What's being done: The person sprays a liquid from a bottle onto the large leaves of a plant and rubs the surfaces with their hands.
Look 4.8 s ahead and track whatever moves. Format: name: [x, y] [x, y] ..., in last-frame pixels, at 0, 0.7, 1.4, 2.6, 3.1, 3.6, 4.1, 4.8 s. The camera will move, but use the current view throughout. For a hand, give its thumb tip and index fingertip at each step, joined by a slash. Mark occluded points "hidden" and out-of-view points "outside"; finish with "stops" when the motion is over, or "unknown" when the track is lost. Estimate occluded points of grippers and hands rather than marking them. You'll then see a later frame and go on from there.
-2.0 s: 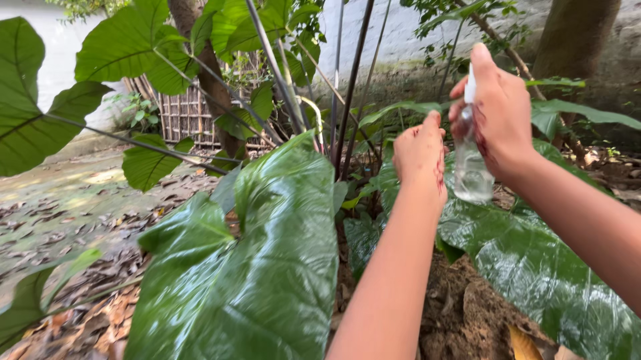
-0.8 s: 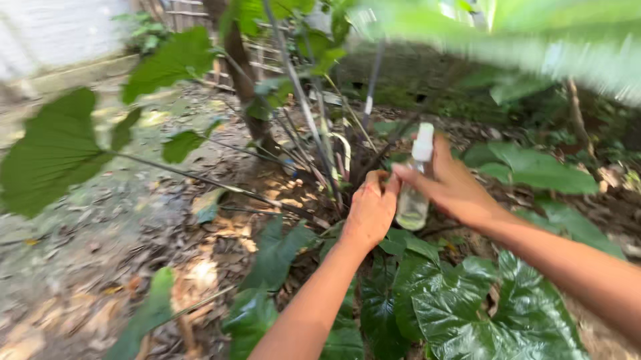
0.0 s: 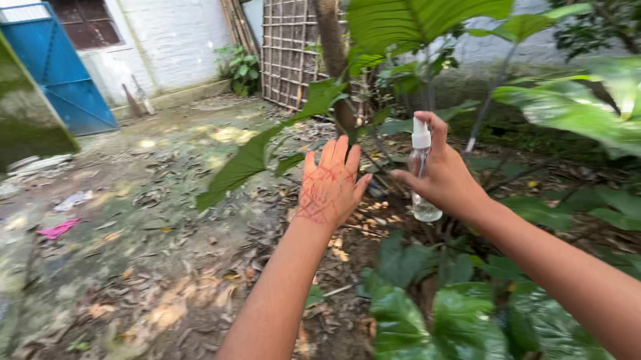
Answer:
clear spray bottle with white nozzle: [424, 172] [267, 116] [259, 69] [263, 58] [275, 60] [305, 62] [337, 65] [348, 67]
left hand: [368, 176]/[354, 145] [251, 116]/[239, 95] [248, 68]/[242, 53] [258, 53]/[257, 43] [279, 57]/[281, 51] [308, 60]/[312, 53] [345, 72]/[350, 63] [373, 80]/[380, 73]
right hand: [396, 174]/[419, 114] [257, 110]/[249, 71] [253, 64]/[250, 37] [263, 58]/[262, 38] [275, 54]/[282, 43] [308, 57]/[313, 46] [341, 61]/[346, 52] [353, 63]/[359, 57]

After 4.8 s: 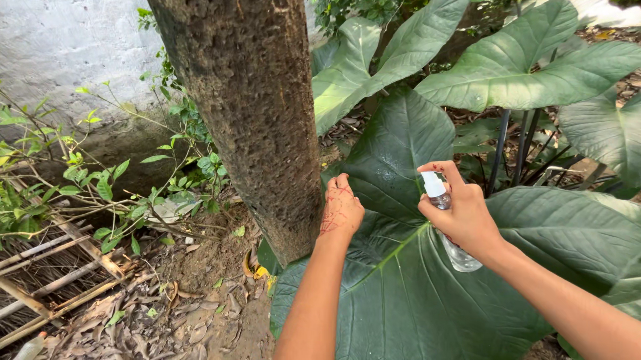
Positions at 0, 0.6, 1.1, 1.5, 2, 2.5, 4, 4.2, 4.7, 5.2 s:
clear spray bottle with white nozzle: [449, 222] [433, 213] [413, 194] [387, 201] [395, 183] [401, 171] [389, 147] [390, 153] [401, 173] [392, 181]
left hand: [355, 198]/[346, 176] [346, 210]/[338, 189] [417, 197]/[397, 158] [405, 201]/[378, 139] [405, 170]/[396, 127] [403, 150]/[387, 117] [395, 129]/[382, 102] [391, 132]/[379, 102] [417, 145]/[393, 112] [400, 157]/[382, 133]
right hand: [425, 200]/[426, 171] [410, 188]/[413, 161] [404, 165]/[407, 138] [411, 152]/[412, 130] [447, 125]/[456, 94] [430, 129]/[433, 100] [422, 129]/[417, 115] stops

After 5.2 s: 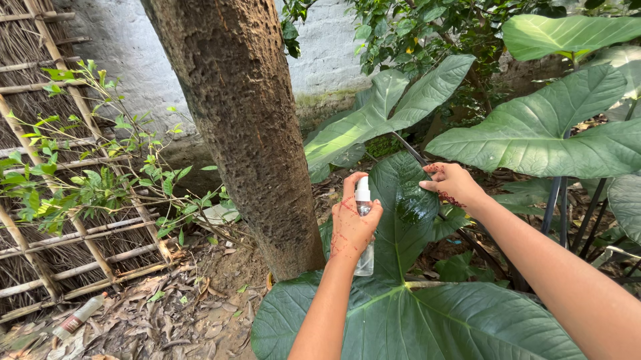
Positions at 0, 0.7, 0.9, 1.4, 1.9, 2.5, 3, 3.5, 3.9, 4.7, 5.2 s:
clear spray bottle with white nozzle: [364, 227] [347, 228] [345, 231] [351, 237] [345, 248] [355, 277] [355, 264] [377, 260] [395, 281] [398, 288] [398, 301]
left hand: [374, 206]/[363, 180] [349, 206]/[339, 186] [347, 211]/[336, 187] [354, 222]/[346, 197] [350, 231]/[340, 208] [374, 272]/[330, 225] [369, 295]/[350, 261] [376, 304]/[368, 273] [348, 282]/[337, 248] [354, 264]/[339, 237] [351, 264]/[338, 240]
right hand: [422, 186]/[426, 171] [423, 184]/[426, 171] [424, 184]/[426, 170] [422, 179]/[427, 165] [415, 180]/[443, 142] [350, 255]/[349, 221] [367, 244]/[361, 212] [361, 254]/[378, 207] [375, 262]/[379, 229] [379, 267]/[382, 237] [377, 279]/[379, 249]

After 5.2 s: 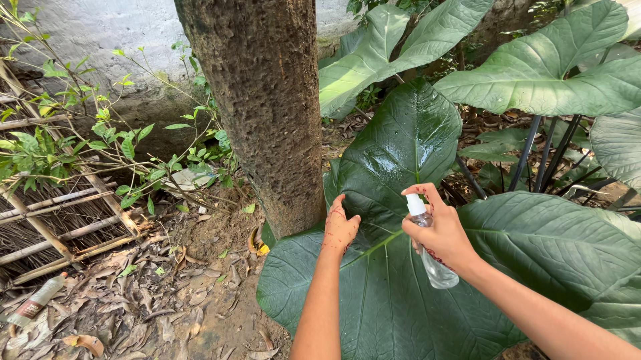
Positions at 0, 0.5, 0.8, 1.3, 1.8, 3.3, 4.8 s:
clear spray bottle with white nozzle: [431, 243] [440, 253] [459, 259] [479, 277] [452, 311] [334, 327] [302, 356]
left hand: [358, 217]/[341, 194] [359, 222]/[344, 197] [391, 240]/[371, 208] [401, 253]/[381, 216] [374, 273]/[352, 237] [276, 312]/[259, 298] [258, 304]/[252, 291]
right hand: [406, 224]/[405, 194] [414, 234]/[415, 203] [432, 235]/[434, 206] [452, 244]/[450, 218] [426, 277]/[427, 251] [309, 299]/[308, 276] [270, 334]/[266, 309]

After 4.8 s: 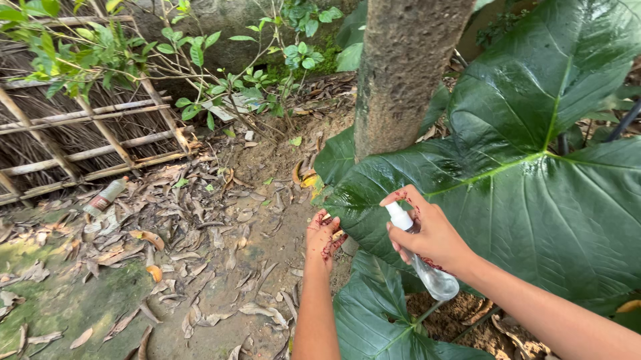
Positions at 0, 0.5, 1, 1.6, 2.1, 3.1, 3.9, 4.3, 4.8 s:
clear spray bottle with white nozzle: [422, 253] [456, 260] [496, 267] [484, 285] [503, 285] [548, 297] [579, 309] [596, 332] [608, 341]
left hand: [337, 219]/[328, 208] [350, 223]/[339, 221] [359, 234]/[340, 217] [355, 234]/[335, 214] [356, 228]/[345, 220] [379, 242]/[348, 211] [398, 248]/[363, 219] [407, 255]/[370, 224] [405, 251]/[367, 223]
right hand: [388, 230]/[384, 207] [422, 224]/[426, 203] [457, 212]/[465, 252] [440, 235]/[458, 272] [460, 237]/[476, 276] [505, 238]/[520, 282] [530, 249]/[544, 291] [542, 269]/[555, 310] [546, 277]/[568, 322]

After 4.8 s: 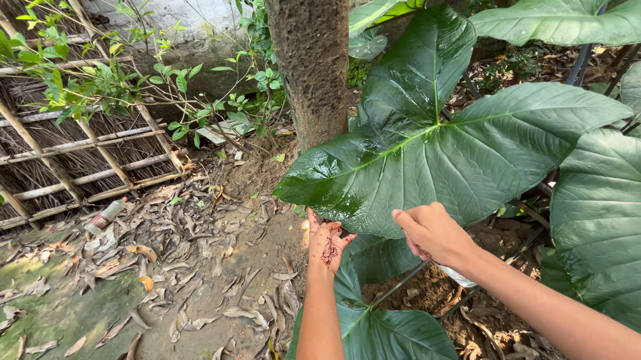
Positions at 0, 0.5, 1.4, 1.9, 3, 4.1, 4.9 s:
clear spray bottle with white nozzle: [441, 255] [440, 251] [478, 262] [484, 268] [515, 272] [460, 173] [494, 157]
left hand: [334, 224]/[309, 206] [338, 222]/[307, 210] [369, 233]/[324, 216] [367, 233]/[322, 217] [374, 231]/[330, 228] [474, 170]/[447, 107] [514, 139]/[518, 110]
right hand: [397, 213]/[418, 247] [398, 210]/[416, 241] [431, 217]/[450, 251] [437, 223]/[451, 252] [480, 212]/[488, 248] [546, 107]/[570, 97] [586, 141]/[583, 132]

